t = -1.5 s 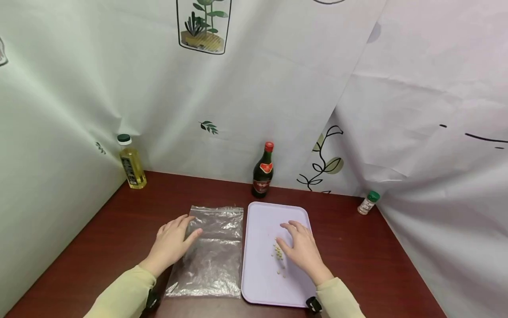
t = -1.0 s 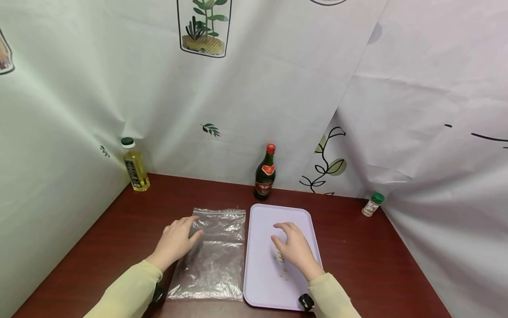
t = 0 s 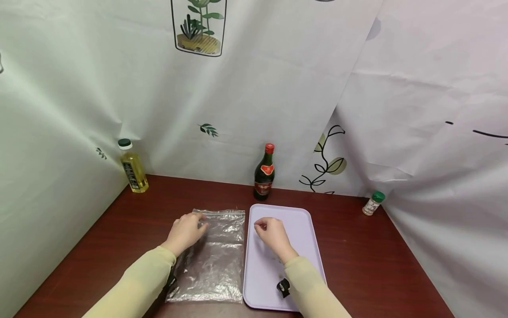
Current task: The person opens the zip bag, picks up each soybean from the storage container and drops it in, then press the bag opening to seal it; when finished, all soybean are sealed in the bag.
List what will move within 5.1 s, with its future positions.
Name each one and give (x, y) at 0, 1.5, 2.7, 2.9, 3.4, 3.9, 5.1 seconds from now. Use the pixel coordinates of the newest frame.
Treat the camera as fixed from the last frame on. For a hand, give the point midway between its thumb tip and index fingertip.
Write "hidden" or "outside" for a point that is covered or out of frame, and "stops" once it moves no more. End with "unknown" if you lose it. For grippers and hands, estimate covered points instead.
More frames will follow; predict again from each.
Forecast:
clear plastic zip bag: (210, 255) (213, 256) (210, 261) (210, 261) (203, 265) stops
left hand: (201, 224) (201, 221) (200, 217) (201, 215) (203, 216) (206, 220) (231, 222)
right hand: (251, 227) (242, 217) (231, 216) (233, 216) (233, 219) (228, 233) (233, 241)

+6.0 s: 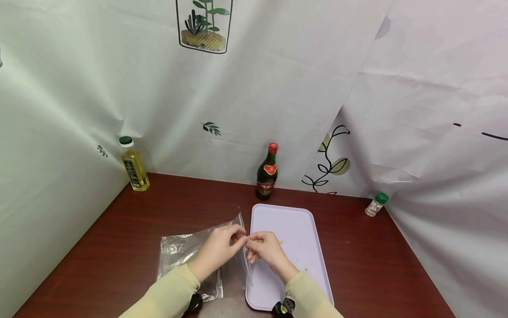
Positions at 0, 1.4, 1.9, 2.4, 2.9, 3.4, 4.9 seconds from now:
clear plastic zip bag: (204, 261) (205, 257) (204, 256) (207, 250) (208, 251) (211, 249) (225, 255)
left hand: (241, 239) (241, 244) (241, 246) (231, 242) (229, 245) (224, 245) (212, 243)
right hand: (240, 246) (243, 246) (244, 248) (254, 247) (255, 248) (258, 251) (270, 251)

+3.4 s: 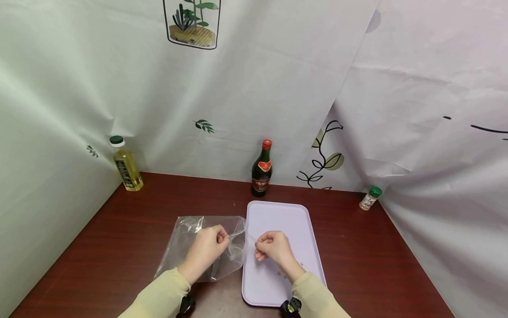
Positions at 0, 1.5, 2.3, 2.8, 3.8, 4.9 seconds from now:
clear plastic zip bag: (206, 248) (220, 254) (220, 255) (220, 255) (222, 258) (214, 253)
left hand: (219, 243) (207, 242) (205, 239) (206, 238) (210, 243) (221, 243)
right hand: (253, 248) (265, 248) (272, 257) (272, 260) (278, 259) (267, 257)

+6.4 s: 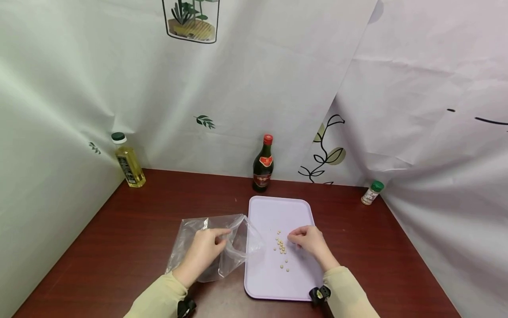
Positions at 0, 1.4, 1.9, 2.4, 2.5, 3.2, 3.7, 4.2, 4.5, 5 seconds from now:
small yellow soybean: hidden (303, 259) (296, 257) (287, 253) (285, 255) (269, 255) (263, 256) hidden hidden hidden
right hand: (288, 241) (303, 262) (296, 259) (286, 256) (283, 257) (267, 259) (261, 260) (266, 258) (275, 257) (285, 271)

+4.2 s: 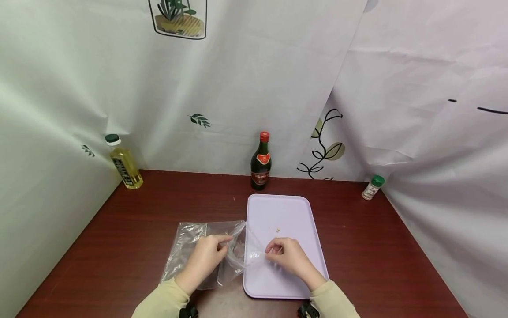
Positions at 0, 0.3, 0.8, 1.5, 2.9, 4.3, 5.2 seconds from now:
small yellow soybean: (286, 269) (286, 269) (286, 269) (287, 268) (267, 257) hidden hidden
right hand: (264, 258) (273, 257) (284, 270) (285, 275) (265, 262) (264, 262) (283, 265)

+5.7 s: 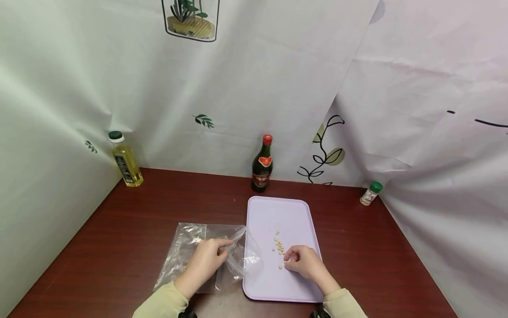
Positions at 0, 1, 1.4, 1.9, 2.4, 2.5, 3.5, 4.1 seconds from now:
small yellow soybean: (285, 262) (279, 261) (271, 259) (263, 261) hidden hidden hidden hidden
right hand: (284, 268) (278, 265) (270, 263) (261, 266) (261, 265) (263, 264) (276, 269) (280, 272)

